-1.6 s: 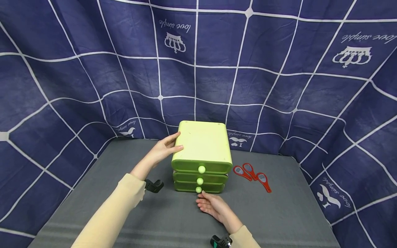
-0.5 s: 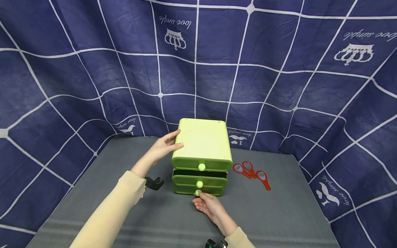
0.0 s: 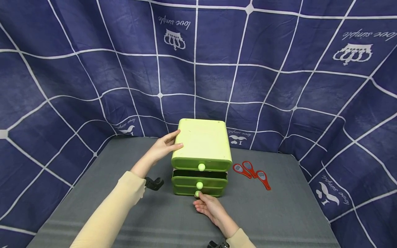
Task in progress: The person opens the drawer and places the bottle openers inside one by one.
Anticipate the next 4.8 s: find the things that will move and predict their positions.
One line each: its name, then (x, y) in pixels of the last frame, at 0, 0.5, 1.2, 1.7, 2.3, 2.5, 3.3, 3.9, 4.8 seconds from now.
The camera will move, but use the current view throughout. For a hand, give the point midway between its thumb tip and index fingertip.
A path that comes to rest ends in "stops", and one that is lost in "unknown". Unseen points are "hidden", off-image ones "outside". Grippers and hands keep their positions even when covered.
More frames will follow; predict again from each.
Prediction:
green bottom drawer with round knob: (198, 192) (198, 192) (194, 191) (194, 191) (194, 191) (194, 191) (198, 190) (197, 196) (197, 204)
right hand: (194, 197) (196, 200) (193, 188) (194, 184) (195, 182) (197, 185) (192, 197) (191, 209) (190, 228)

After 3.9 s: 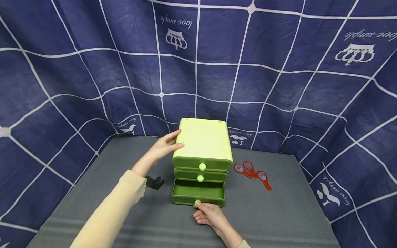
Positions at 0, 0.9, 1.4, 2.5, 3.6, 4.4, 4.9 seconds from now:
green bottom drawer with round knob: (198, 195) (197, 203) stops
red bottle opener: (264, 179) (264, 179) (264, 179) (264, 179) (264, 177) (264, 177) (254, 181)
right hand: (192, 208) (190, 227) (192, 240) (270, 182) (266, 181) (265, 185) (255, 187)

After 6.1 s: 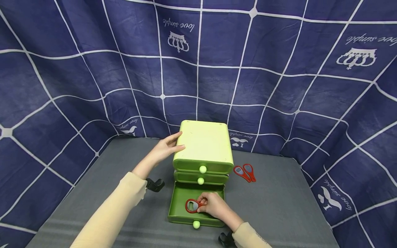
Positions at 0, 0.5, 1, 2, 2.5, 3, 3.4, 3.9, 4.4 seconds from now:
red bottle opener: (249, 171) (249, 171) (249, 171) (249, 171) (249, 171) (248, 170) (249, 172) (246, 182) (232, 195)
right hand: (194, 211) (198, 205) (231, 188) (255, 176) (253, 177) (252, 179) (253, 181) (249, 190) (232, 205)

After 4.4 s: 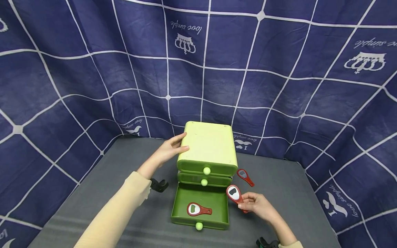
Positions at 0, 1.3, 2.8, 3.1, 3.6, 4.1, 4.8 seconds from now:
red bottle opener: (236, 197) (203, 195) stops
red bottle opener: (245, 176) (245, 176) (245, 177) (245, 176) (245, 177) (245, 180) (241, 196)
right hand: (236, 207) (204, 201) (251, 180) (250, 181) (248, 184) (248, 189) (245, 205)

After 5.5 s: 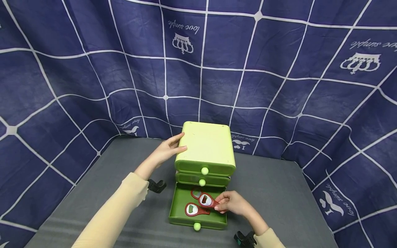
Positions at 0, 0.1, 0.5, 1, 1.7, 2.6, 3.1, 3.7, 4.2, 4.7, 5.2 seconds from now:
green bottom drawer with round knob: (198, 207) (198, 207) (198, 207) (198, 207) (198, 207) (198, 207) (198, 208) (200, 199) (200, 193) (201, 190) (201, 189)
red bottle opener: (209, 202) (206, 201) (199, 203) (199, 201) (200, 199) (200, 199) (200, 199) (200, 199) hidden hidden hidden
right hand: (212, 209) (208, 209) (202, 209) (204, 206) (200, 220) (189, 234) (193, 231) (195, 211) (196, 198) (197, 195) (197, 193)

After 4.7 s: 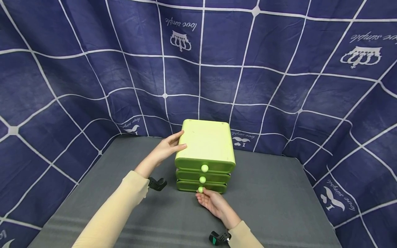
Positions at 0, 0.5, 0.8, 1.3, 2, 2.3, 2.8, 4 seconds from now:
right hand: (197, 192) (197, 191) (197, 190) (197, 191) (201, 195) (199, 189) (199, 185) (228, 178)

